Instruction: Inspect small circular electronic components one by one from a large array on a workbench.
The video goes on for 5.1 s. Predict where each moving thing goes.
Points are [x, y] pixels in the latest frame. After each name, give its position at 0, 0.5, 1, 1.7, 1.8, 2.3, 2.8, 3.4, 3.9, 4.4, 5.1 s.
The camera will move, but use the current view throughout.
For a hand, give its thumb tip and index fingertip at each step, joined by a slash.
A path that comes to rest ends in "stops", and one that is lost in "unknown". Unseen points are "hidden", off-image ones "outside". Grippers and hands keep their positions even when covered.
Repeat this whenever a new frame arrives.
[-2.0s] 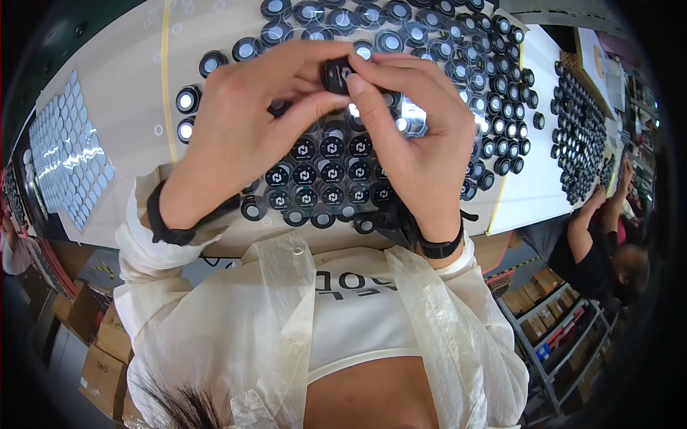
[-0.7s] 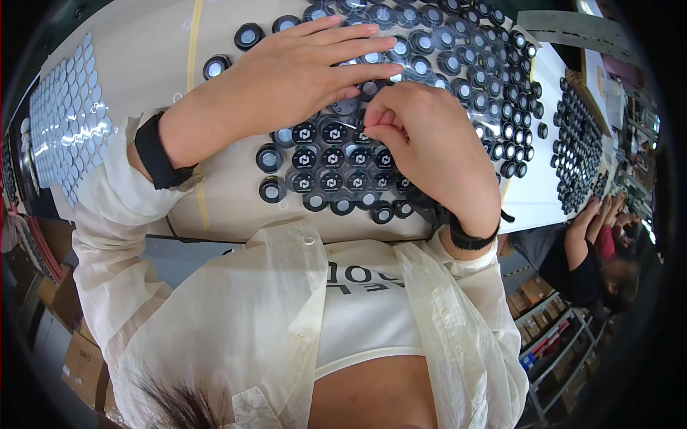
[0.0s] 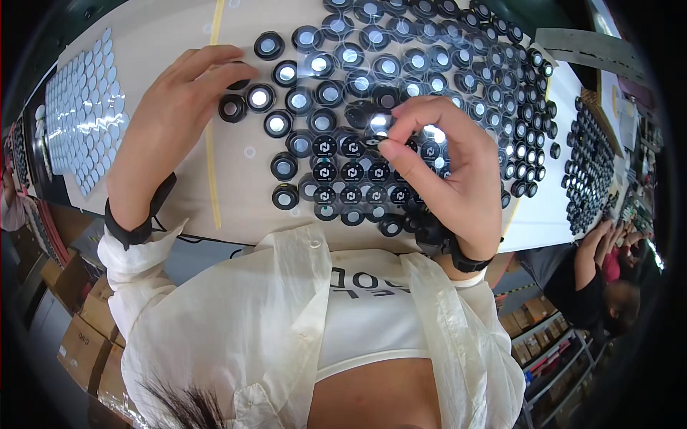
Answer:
round black component: [236, 76] [373, 91] [406, 93] [402, 89] [399, 83] hidden hidden hidden hidden hidden hidden
round black component: [232, 107] [232, 107] [232, 107] [232, 107] [232, 107] [232, 107] [232, 107] [232, 107] [265, 84] [354, 78] [393, 90]
black logo sticker: [376, 138] [430, 109] [433, 97] [419, 89] [415, 84] hidden hidden hidden hidden hidden hidden
black logo sticker: [352, 147] [352, 147] [352, 147] [352, 147] [352, 147] [352, 147] [350, 146] [374, 162] [385, 120] [410, 97] [404, 93]
left hand: [212, 99]/[245, 65] [345, 113]/[366, 59] [380, 107]/[404, 61] [376, 100]/[402, 62] [381, 96]/[406, 58] outside [330, 102]/[385, 75] [245, 45]/[290, 11] [261, 109]/[275, 61] [347, 107]/[379, 56] [377, 113]/[397, 58]
right hand: [389, 149]/[397, 137] [418, 121]/[426, 87] [425, 111]/[430, 83] [412, 105]/[421, 83] [411, 105]/[418, 78] [368, 154]/[367, 134] [362, 140]/[368, 129] [390, 168]/[395, 157] [388, 136]/[398, 103] [409, 111]/[420, 81] [410, 108]/[417, 82]

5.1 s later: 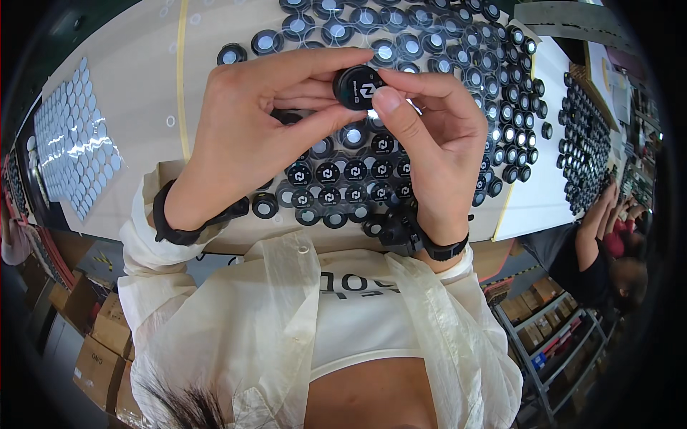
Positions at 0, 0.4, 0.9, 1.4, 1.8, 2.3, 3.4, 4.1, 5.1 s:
round black component: [220, 117] [220, 117] [220, 117] [220, 117] hidden hidden [244, 101] [330, 94] [337, 94]
black logo sticker: [295, 152] [295, 152] [295, 152] [295, 152] [295, 152] [301, 151] [340, 115] [348, 95] [342, 94]
left hand: [345, 112]/[359, 52] [342, 114]/[359, 53] [339, 104]/[361, 49] outside [303, 62]/[355, 39] [309, 95]/[356, 62] [231, 124]/[251, 84] [336, 125]/[345, 63] [337, 116]/[355, 59]
right hand: [376, 104]/[382, 75] [371, 104]/[378, 78] [364, 96]/[371, 76] [360, 122]/[359, 103] [314, 152]/[314, 137] [316, 141]/[323, 132] [349, 133]/[349, 95] [361, 106]/[366, 75] [351, 103]/[359, 88]

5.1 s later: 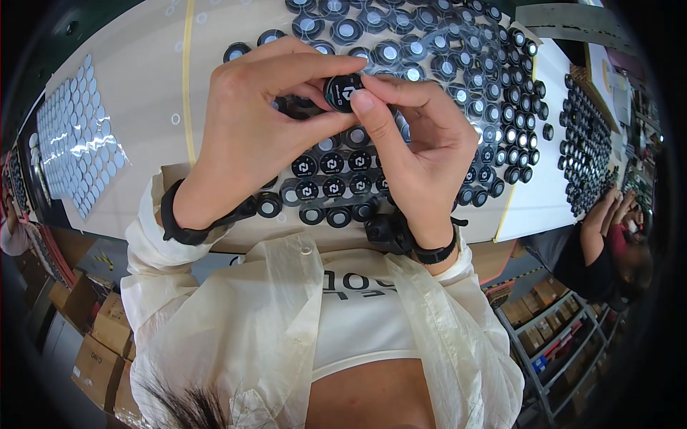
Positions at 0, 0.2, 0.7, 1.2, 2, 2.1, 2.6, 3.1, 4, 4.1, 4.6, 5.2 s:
round black component: [237, 55] [237, 55] [237, 55] [237, 55] [237, 55] [237, 55] [236, 58] [349, 78] [359, 86] [358, 86] hidden hidden
black logo sticker: [332, 163] [332, 163] [332, 163] [332, 163] [326, 174] [327, 172] [333, 157] [378, 88] [366, 87] [365, 86] hidden hidden
left hand: [341, 115]/[359, 59] [340, 110]/[359, 58] outside [255, 28]/[287, 4] [318, 124]/[368, 100] [321, 123]/[370, 99] [226, 77]/[258, 32] [332, 110]/[350, 45] [339, 111]/[358, 59] [339, 111]/[358, 59] outside [324, 92]/[372, 70]
right hand: [355, 102]/[363, 87] [355, 98]/[362, 87] [367, 98]/[371, 57] [347, 157]/[343, 140] [352, 172]/[357, 165] [355, 196]/[361, 191] [351, 158]/[362, 146] [381, 105]/[393, 69] [374, 102]/[379, 74] [375, 99]/[378, 74] [376, 90]/[380, 55] [326, 169]/[322, 152]

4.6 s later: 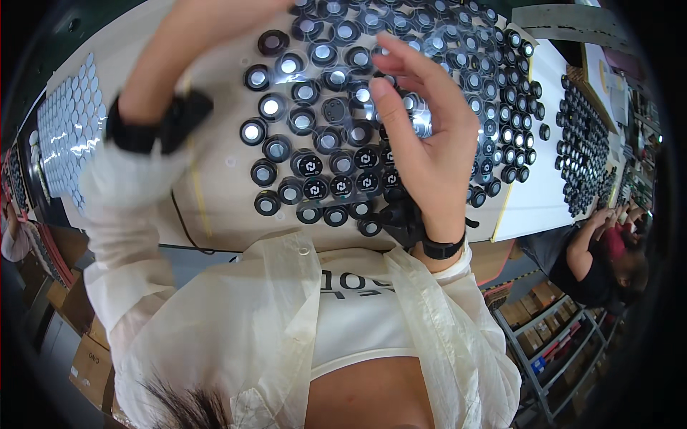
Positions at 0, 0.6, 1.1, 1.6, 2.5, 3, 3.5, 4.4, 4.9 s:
round black component: [253, 131] [253, 131] [253, 131] [280, 117] [347, 87] [354, 88] [350, 87] hidden hidden
black logo sticker: [310, 165] [304, 171] [294, 159] [343, 156] [362, 87] [363, 87] [358, 87] hidden hidden
clear plastic sticker sheet: [386, 109] [386, 109] [386, 109] [386, 109] [386, 109] [386, 109] [386, 109] [386, 109] [398, 97]
left hand: outside [315, 93]/[363, 69] unknown
right hand: [367, 89]/[369, 54] [320, 170]/[315, 153] [321, 162]/[325, 155] [358, 163]/[364, 151] [374, 103]/[381, 75] [372, 105]/[381, 85] [365, 103]/[372, 83] [378, 160]/[380, 150] [371, 148]/[373, 136]

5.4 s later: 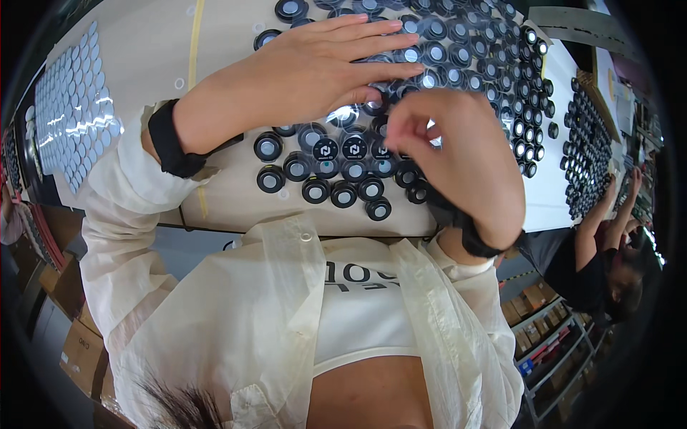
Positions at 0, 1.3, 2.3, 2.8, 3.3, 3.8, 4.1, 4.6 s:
round black component: [270, 179] [385, 70] [371, 51] hidden hidden hidden hidden hidden
round black component: [268, 147] [268, 147] [268, 147] [268, 147] [268, 147] [268, 147] [253, 121] [361, 66]
black logo sticker: hidden [405, 72] [381, 51] hidden hidden hidden hidden hidden
black logo sticker: [354, 148] [354, 148] [354, 148] [354, 148] [352, 154] [380, 141] [373, 118] [395, 78]
left hand: [367, 96]/[413, 69] [368, 102]/[387, 40] [355, 74]/[375, 22] outside [329, 119]/[387, 91] [265, 108]/[266, 61] [261, 141]/[252, 106] [351, 108]/[362, 34]
right hand: [401, 138]/[403, 130] [415, 90]/[422, 59] [387, 83]/[394, 47] [366, 155]/[368, 138] [367, 148]/[370, 138] [400, 149]/[407, 138] [380, 126]/[390, 115] [398, 97]/[402, 63]

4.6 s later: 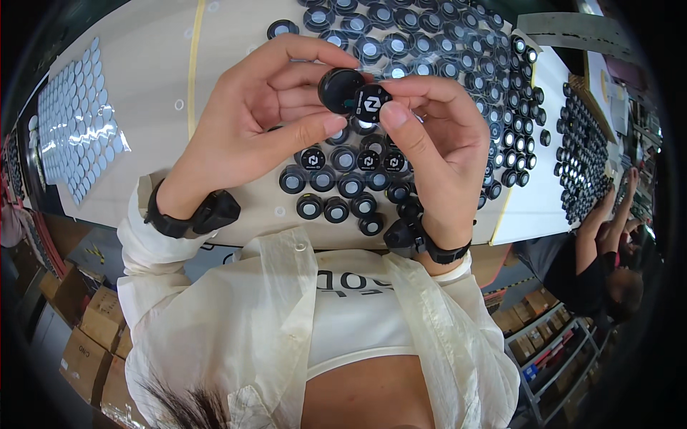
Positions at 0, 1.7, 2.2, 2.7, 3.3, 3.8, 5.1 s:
round black component: [280, 140] [280, 140] [280, 140] [280, 140] [272, 106] [354, 92] hidden
black logo sticker: [312, 159] [312, 159] [313, 159] [330, 175] [364, 115] [373, 99] hidden
left hand: [336, 129]/[345, 57] outside [304, 117]/[357, 91] [276, 102]/[325, 60] [257, 130]/[271, 70] [332, 114]/[352, 60] [333, 18]/outside
right hand: [379, 117]/[382, 84] [343, 149]/[335, 123] [327, 156]/[331, 144] [352, 181]/[357, 174] [374, 131]/[381, 97] [384, 112]/[386, 81] [381, 101]/[384, 70]

